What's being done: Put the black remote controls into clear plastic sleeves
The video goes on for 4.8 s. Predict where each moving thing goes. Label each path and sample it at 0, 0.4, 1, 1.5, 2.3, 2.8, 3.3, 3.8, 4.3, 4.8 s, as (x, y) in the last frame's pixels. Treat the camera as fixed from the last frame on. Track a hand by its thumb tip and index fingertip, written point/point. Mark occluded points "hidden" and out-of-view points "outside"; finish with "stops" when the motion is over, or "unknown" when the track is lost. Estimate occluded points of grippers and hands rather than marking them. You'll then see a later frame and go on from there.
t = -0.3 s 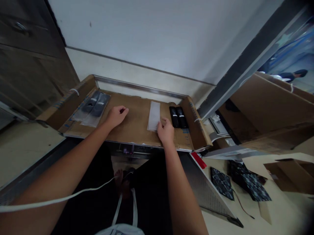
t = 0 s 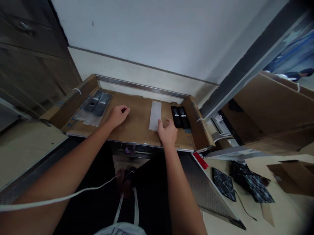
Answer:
black remote control: (102, 104) (106, 103) (130, 116) (146, 113) (135, 119) (157, 124) (168, 114) (168, 112) (170, 116) (170, 116)
clear plastic sleeve: (99, 109) (104, 113) (125, 122) (145, 120) (134, 106) (118, 83) (130, 122) (129, 120) (128, 115) (139, 109)
left hand: (130, 109)/(129, 113) (114, 108)/(107, 101) (136, 115)/(131, 111) (140, 82)/(140, 98) (143, 81)/(130, 86) (97, 43)/(95, 49) (116, 106)/(116, 109) (114, 105)/(114, 108) (115, 99)/(115, 102) (125, 105)/(123, 103)
right hand: (160, 120)/(165, 120) (170, 120)/(168, 122) (155, 123)/(155, 124) (139, 128)/(143, 126) (129, 127)/(134, 125) (152, 131)/(160, 120) (166, 115)/(171, 113) (168, 111)/(170, 112) (137, 121)/(141, 118) (145, 114)/(143, 118)

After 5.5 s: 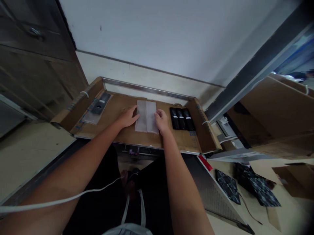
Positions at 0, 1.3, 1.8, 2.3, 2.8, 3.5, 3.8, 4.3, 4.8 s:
black remote control: (101, 104) (111, 110) (145, 117) (157, 122) (165, 120) (163, 121) (162, 125) (166, 115) (167, 117)
clear plastic sleeve: (98, 108) (106, 119) (146, 128) (164, 134) (171, 125) (171, 121) (170, 120) (158, 87) (123, 95)
left hand: (139, 115)/(139, 107) (118, 113)/(110, 110) (146, 120)/(144, 112) (148, 90)/(141, 105) (163, 90)/(156, 100) (173, 97)/(157, 104) (181, 97)/(164, 102) (155, 30)/(141, 59) (93, 76)/(95, 89)
right hand: (156, 113)/(156, 110) (167, 114)/(166, 114) (141, 116)/(140, 116) (147, 125)/(150, 123) (151, 129)/(158, 130) (154, 133)/(160, 133) (154, 134)/(160, 132) (162, 126)/(166, 129) (164, 125)/(172, 130)

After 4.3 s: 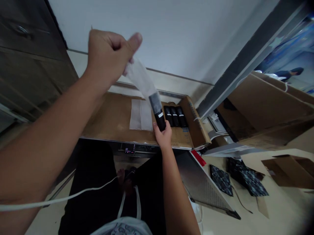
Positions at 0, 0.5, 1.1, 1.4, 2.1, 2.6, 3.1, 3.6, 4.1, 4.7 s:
clear plastic sleeve: (144, 84) (115, 94) (116, 113) (116, 113) (136, 104) (150, 109) (142, 112) (140, 115) stops
left hand: (140, 31)/(130, 58) (85, 75)/(88, 88) (93, 100)/(95, 107) (93, 100)/(96, 107) (145, 83)/(138, 92) (154, 83)/(148, 86) (142, 89)/(138, 89) (128, 106)/(127, 107) (134, 112)/(132, 112) (134, 112)/(132, 112)
right hand: (155, 123)/(159, 126) (158, 122)/(166, 127) (160, 120)/(166, 121) (161, 119)/(164, 120) (162, 116)/(157, 114) (158, 117)/(154, 115) (149, 122)/(149, 123) (147, 118)/(146, 116) (149, 114)/(150, 113) (147, 116)/(143, 113)

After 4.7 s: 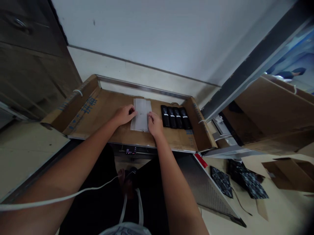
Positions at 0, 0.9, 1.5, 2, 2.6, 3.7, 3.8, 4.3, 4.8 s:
clear plastic sleeve: (141, 115) (138, 115) (137, 116) (137, 115) (137, 115) (135, 107) (132, 105) (127, 103) (126, 102)
left hand: (137, 113)/(134, 113) (135, 111)/(133, 110) (133, 113)/(133, 110) (130, 107)/(129, 107) (129, 106)/(129, 107) (125, 114)/(126, 114) (123, 112)/(123, 112) (119, 110)/(120, 110) (118, 109)/(118, 110)
right hand: (150, 117)/(146, 114) (140, 120)/(139, 114) (151, 114)/(149, 111) (155, 114)/(152, 112) (167, 120)/(167, 117) (159, 120)/(165, 118) (158, 119)/(164, 119) (161, 118)/(165, 119) (165, 116)/(164, 119)

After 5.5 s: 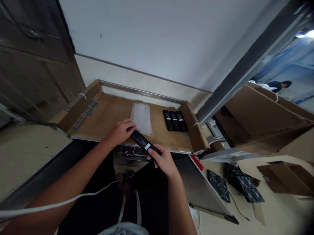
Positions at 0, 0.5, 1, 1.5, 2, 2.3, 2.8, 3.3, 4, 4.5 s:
black remote control: (146, 144) (149, 144) (140, 136) (132, 132) (127, 122) (129, 123) (128, 122) (121, 125) (122, 120) (123, 120)
clear plastic sleeve: (139, 118) (139, 118) (126, 115) (122, 114) (123, 120) (125, 122) (123, 119) (123, 127) (125, 124) (125, 126)
left hand: (136, 127)/(137, 128) (135, 131)/(139, 130) (133, 133)/(139, 132) (130, 130)/(133, 130) (124, 117)/(125, 115) (126, 118)/(127, 118) (133, 125)/(135, 125) (118, 116)/(123, 119) (122, 115)/(126, 114) (123, 115)/(126, 113)
right hand: (149, 149)/(149, 151) (151, 148)/(150, 151) (140, 141)/(144, 131) (134, 132)/(133, 128) (130, 123)/(132, 121) (130, 125)/(135, 123) (126, 125)/(131, 121) (126, 129)/(127, 125) (130, 134)/(132, 139) (131, 137)/(132, 140)

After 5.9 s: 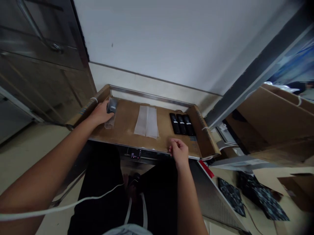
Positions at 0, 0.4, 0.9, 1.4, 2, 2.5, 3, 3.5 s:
black remote control: (175, 123) (175, 123) (175, 123) (173, 122) (171, 120) (176, 119) (170, 142) (167, 140)
left hand: (114, 113)/(112, 103) (109, 131)/(111, 130) (115, 119)/(116, 120) (136, 125)/(136, 123) (147, 136)/(147, 130) (153, 128)/(153, 130) (155, 127)/(155, 129) (155, 127)/(157, 128)
right hand: (170, 139)/(170, 140) (169, 139)/(169, 140) (172, 137)/(171, 137) (171, 126)/(176, 127) (169, 126)/(174, 125) (172, 123)/(176, 125) (174, 147)/(171, 147) (170, 144)/(168, 146)

